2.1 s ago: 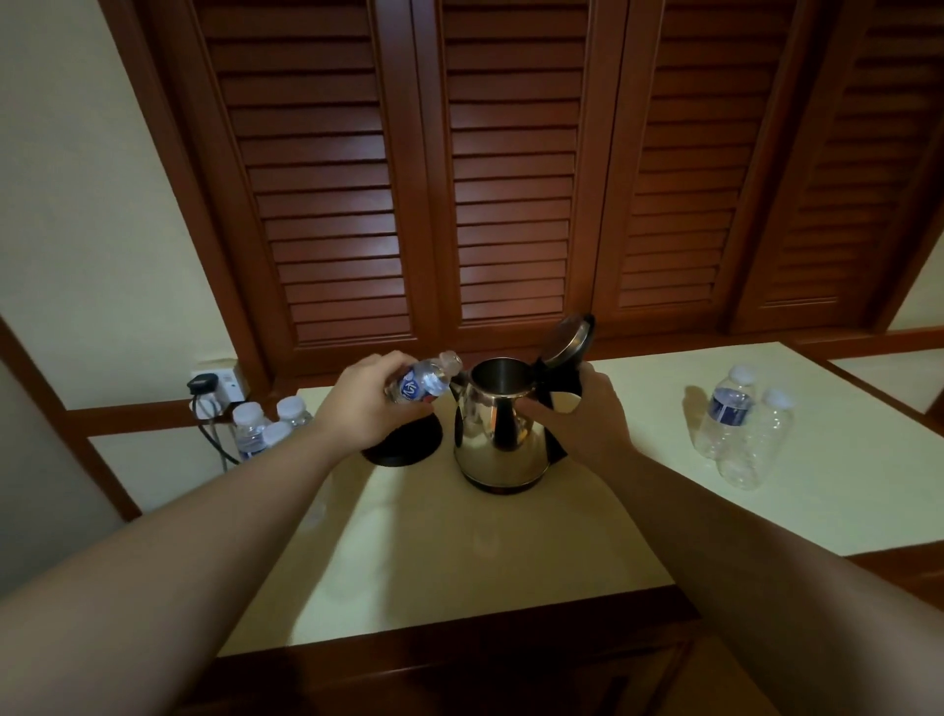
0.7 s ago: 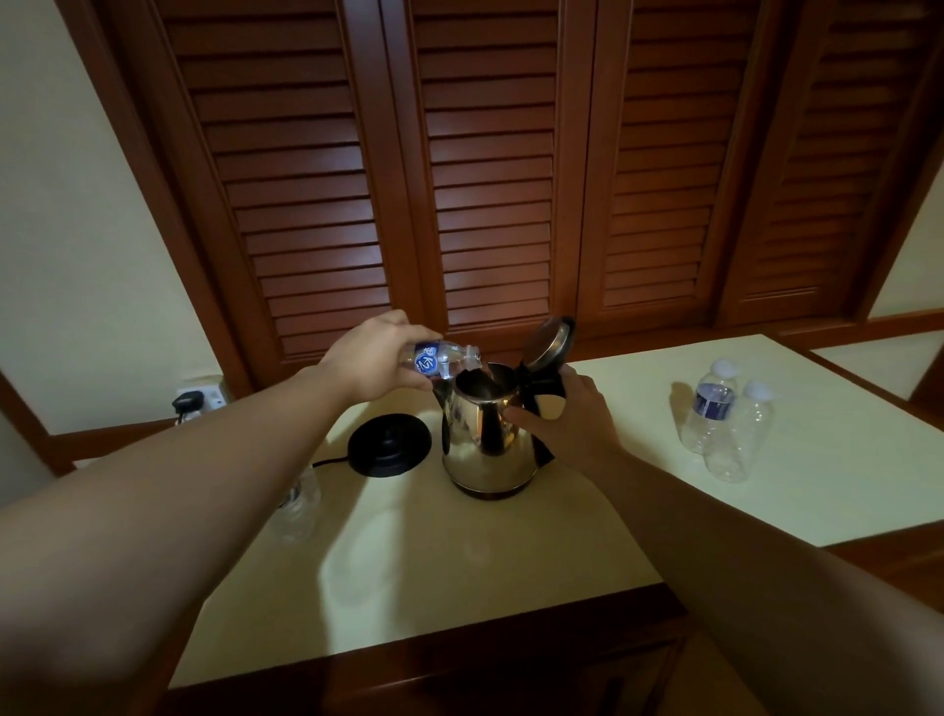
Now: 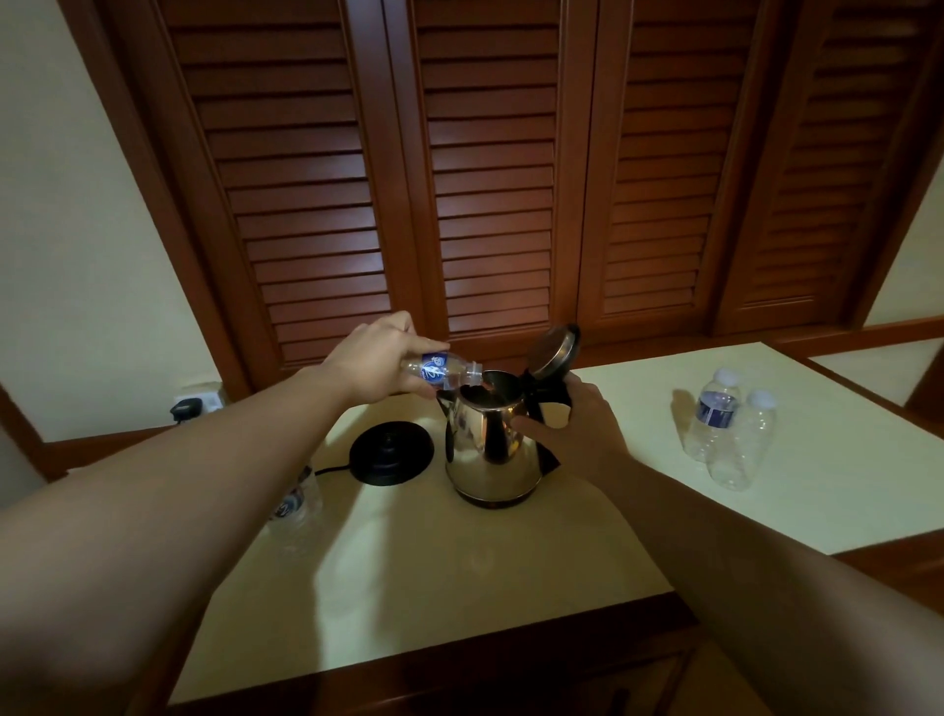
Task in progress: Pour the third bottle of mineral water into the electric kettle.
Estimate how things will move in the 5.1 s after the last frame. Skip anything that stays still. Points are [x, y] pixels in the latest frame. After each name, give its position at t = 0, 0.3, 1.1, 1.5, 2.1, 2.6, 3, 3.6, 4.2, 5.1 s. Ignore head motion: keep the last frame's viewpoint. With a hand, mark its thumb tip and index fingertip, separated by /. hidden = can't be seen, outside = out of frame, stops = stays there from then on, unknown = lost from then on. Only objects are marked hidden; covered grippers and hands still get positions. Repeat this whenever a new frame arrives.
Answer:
clear water bottle with blue label: [431, 368] [430, 371] [433, 366] [434, 363] [440, 359] [429, 380] [418, 449] [432, 496] [479, 497] [564, 486]
white bottle cap: [481, 562] [481, 562] [481, 562] [481, 562] [481, 562] [481, 562] [479, 526] [475, 463] [524, 477] [600, 464]
left hand: [438, 394]/[448, 339] [439, 395]/[449, 342] [439, 388]/[455, 337] [438, 387]/[456, 335] [437, 379]/[463, 332] [451, 396]/[433, 363] [435, 468]/[411, 449] [449, 520]/[436, 474] [495, 520]/[493, 466] [584, 508]/[567, 455]
right hand: [513, 416]/[537, 382] [512, 417]/[538, 382] [513, 414]/[535, 383] [510, 416]/[536, 385] [513, 420]/[535, 387] [522, 423]/[580, 381] [471, 564]/[473, 519] [475, 464]/[472, 447] [523, 473]/[523, 475] [595, 463]/[602, 458]

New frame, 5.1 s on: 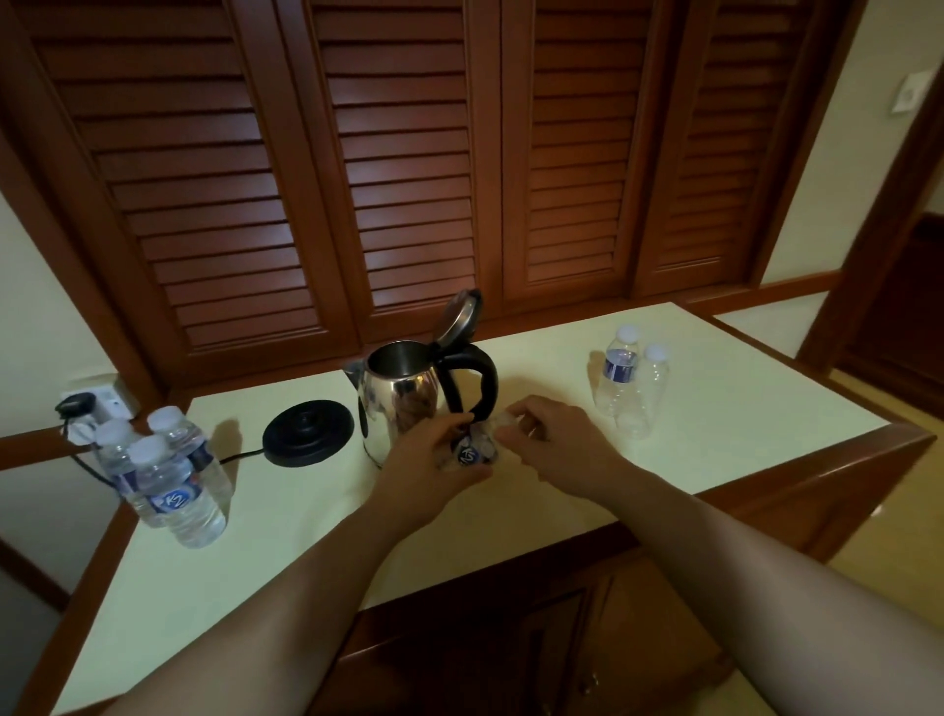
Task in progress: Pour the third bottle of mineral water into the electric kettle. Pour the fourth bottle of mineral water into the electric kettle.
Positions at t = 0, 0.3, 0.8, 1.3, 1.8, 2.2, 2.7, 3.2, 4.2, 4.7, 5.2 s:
clear water bottle with blue label: [470, 449] [513, 441] [579, 437] [675, 420] [666, 414] stops
clear water bottle with blue label: [177, 493] [177, 493] [177, 493] [177, 493] [177, 493] [177, 493] [168, 493] [233, 505] [317, 491] stops
white bottle cap: [500, 424] [517, 416] [578, 395] [687, 378] [687, 370] stops
white bottle cap: [149, 450] [149, 450] [149, 450] [149, 450] [149, 450] [149, 450] [147, 448] [215, 457] [292, 451] [296, 451] hidden
left hand: [490, 467]/[475, 418] [533, 454]/[507, 425] [519, 500]/[515, 463] [521, 496]/[519, 466] [509, 498]/[504, 474] [403, 520]/[399, 500] [209, 514]/[152, 520] [272, 518]/[243, 502] [340, 529]/[320, 502] [340, 528]/[320, 496] [344, 524]/[305, 481]
right hand: [498, 424]/[507, 418] [527, 474]/[535, 432] [569, 465]/[589, 439] [660, 440]/[685, 431] [613, 465]/[648, 465] [447, 496]/[451, 479] [370, 531]/[376, 510] [380, 527]/[377, 504] [278, 459]/[276, 449] [279, 467]/[275, 444] [398, 529]/[392, 495]

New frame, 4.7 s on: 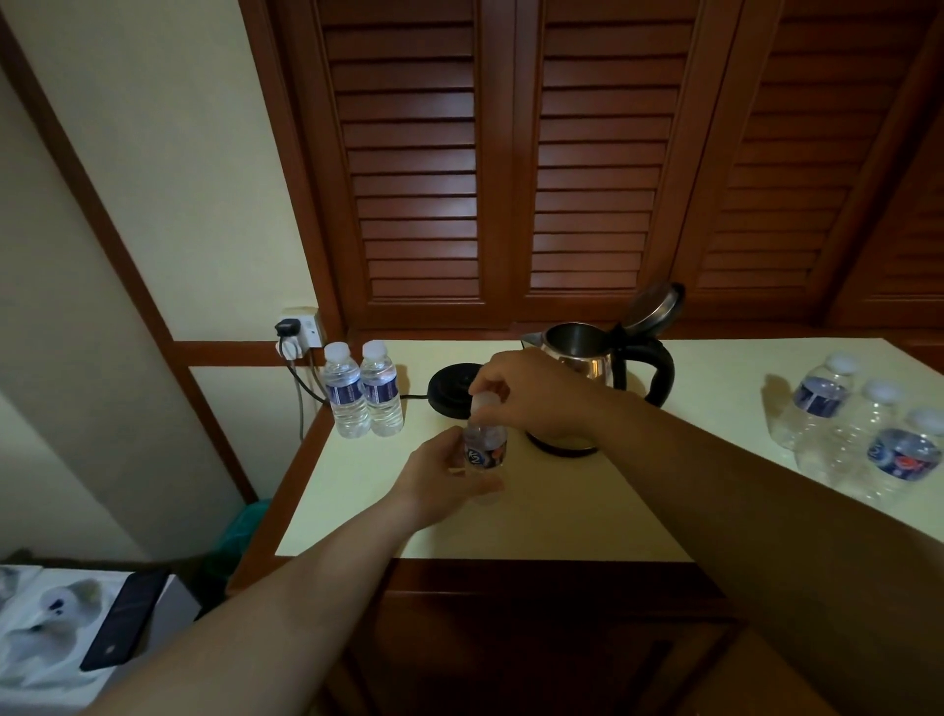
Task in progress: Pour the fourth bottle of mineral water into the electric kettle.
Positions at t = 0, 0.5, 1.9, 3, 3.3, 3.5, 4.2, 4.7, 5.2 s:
clear water bottle with blue label: [485, 444] [484, 447] [510, 322] [518, 319] [520, 316] [523, 311] [530, 309] stops
white bottle cap: [485, 402] hidden [559, 499] stops
left hand: [502, 481]/[485, 448] [506, 478]/[475, 431] [527, 346]/[525, 306] [532, 347]/[545, 300] [531, 343]/[549, 294] [532, 337]/[554, 288] [539, 336]/[560, 285] [534, 336]/[557, 285] [530, 339]/[542, 291]
right hand: [472, 412]/[466, 391] [551, 498]/[546, 466] [599, 352]/[626, 344] [601, 356]/[638, 339] stops

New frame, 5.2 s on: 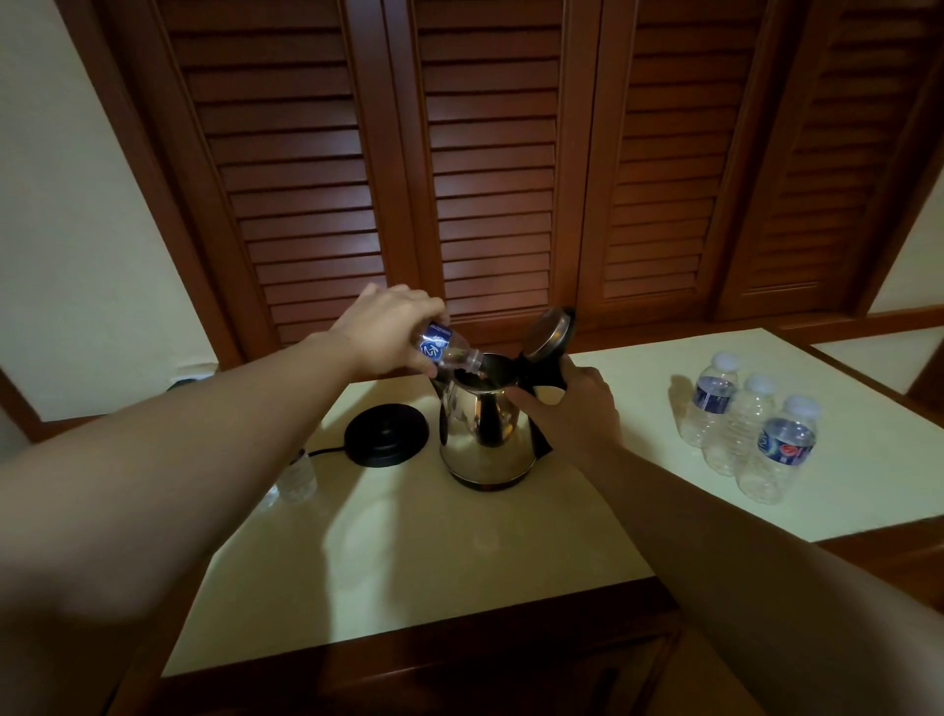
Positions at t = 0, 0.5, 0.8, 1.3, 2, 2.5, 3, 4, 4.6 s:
clear water bottle with blue label: [434, 343] [436, 345] [438, 346] [433, 346] [405, 482] [419, 495] [442, 494] [490, 476] [508, 478]
white bottle cap: [485, 542] [485, 542] [485, 542] [485, 542] [474, 504] [466, 473] [488, 479] [529, 455] [545, 459]
left hand: [436, 378]/[443, 327] [439, 377]/[454, 325] [440, 378]/[456, 326] [442, 373]/[442, 323] [424, 505]/[399, 468] [440, 519]/[426, 475] [465, 521]/[458, 480] [503, 500]/[504, 456] [525, 501]/[516, 451]
right hand: [511, 386]/[542, 361] [510, 386]/[543, 359] [510, 385]/[547, 358] [515, 401]/[566, 356] [482, 548]/[494, 534] [462, 474]/[463, 453] [487, 470]/[498, 480] [527, 461]/[529, 453] [540, 451]/[553, 456]

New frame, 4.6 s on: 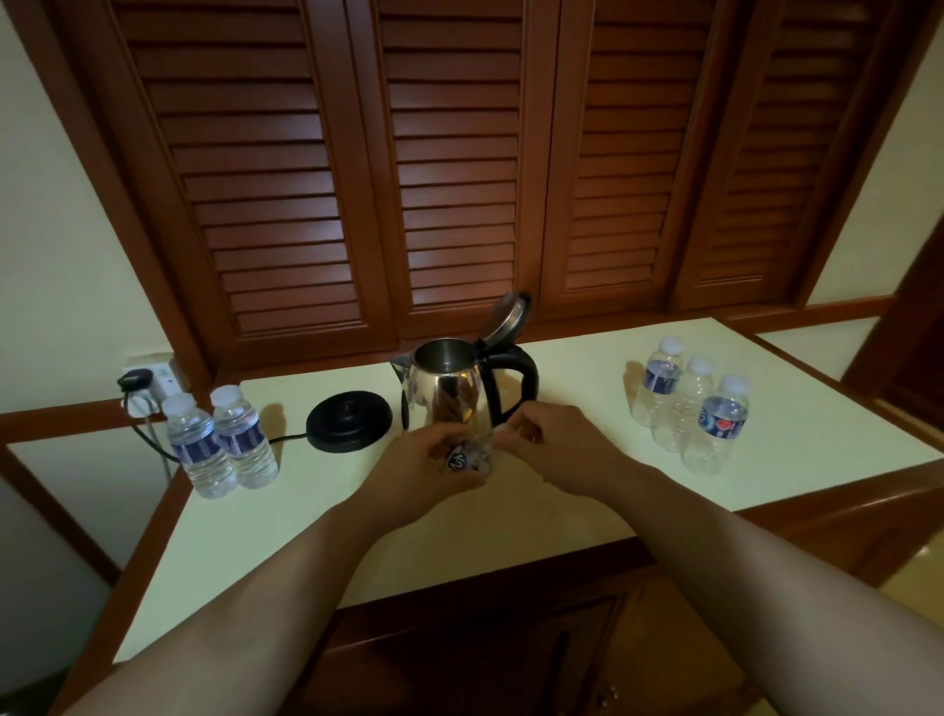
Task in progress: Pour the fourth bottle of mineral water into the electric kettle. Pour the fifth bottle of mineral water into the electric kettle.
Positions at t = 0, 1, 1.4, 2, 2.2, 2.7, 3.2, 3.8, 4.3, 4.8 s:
clear water bottle with blue label: [465, 456] [585, 426] [633, 398] [629, 392] stops
clear water bottle with blue label: [199, 446] [199, 446] [199, 446] [199, 446] [199, 446] [199, 446] [199, 446] [180, 452] [296, 488] [355, 485]
white bottle cap: [499, 435] [592, 389] [643, 361] [640, 354] stops
white bottle cap: [179, 403] [179, 403] [179, 403] [179, 403] [179, 403] [179, 403] [179, 403] [172, 410] [294, 445] [346, 443]
left hand: [481, 478]/[474, 431] [592, 453]/[576, 430] [621, 432]/[605, 410] [641, 421]/[613, 403] [636, 429]/[595, 388] [524, 494]/[518, 477] [246, 501]/[223, 503] [229, 462]/[198, 436] [334, 513]/[308, 486] [377, 516]/[367, 480]
right hand: [495, 429]/[509, 434] [625, 488]/[631, 482] [633, 494]/[628, 477] [633, 493]/[629, 473] [633, 494]/[628, 475] [543, 500]/[543, 510] [410, 518]/[413, 497] [415, 518]/[411, 490] [377, 462]/[376, 449] [329, 453]/[349, 447]

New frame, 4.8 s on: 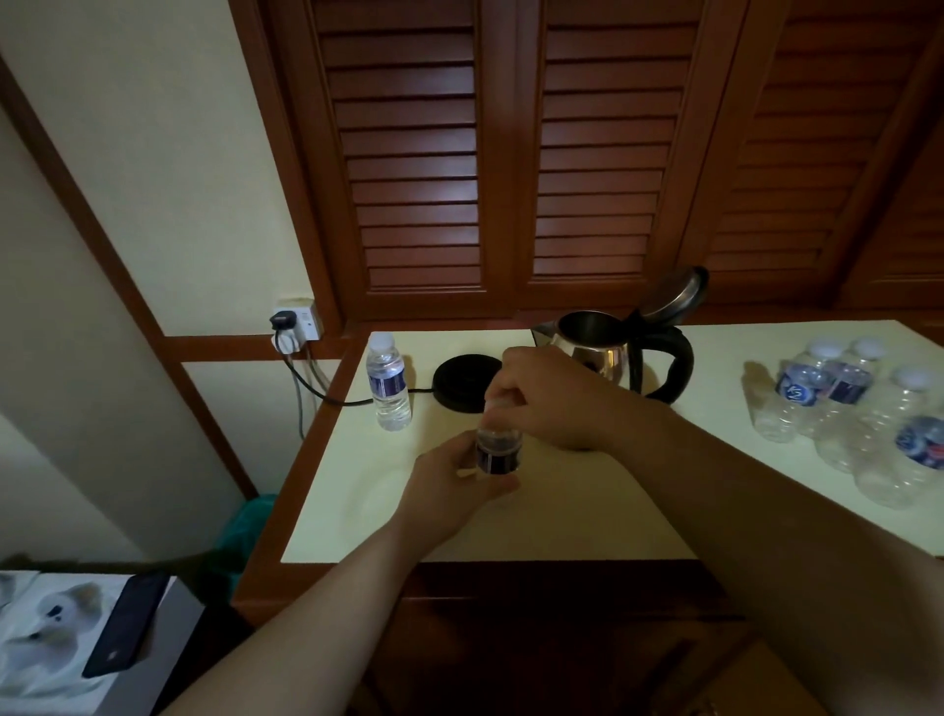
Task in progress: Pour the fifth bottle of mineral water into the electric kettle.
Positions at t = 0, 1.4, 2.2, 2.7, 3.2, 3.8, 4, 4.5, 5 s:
clear water bottle with blue label: [499, 447] [498, 449] [509, 365] [530, 309] [536, 293] [532, 284] stops
white bottle cap: [499, 404] hidden [574, 461] stops
left hand: [513, 480]/[504, 443] [522, 477]/[497, 433] [533, 389]/[509, 349] [550, 337]/[545, 295] [540, 317]/[554, 274] [527, 304]/[550, 263] stops
right hand: [482, 412]/[497, 409] [565, 484]/[561, 457] [630, 356]/[683, 324] [622, 351]/[672, 330] stops

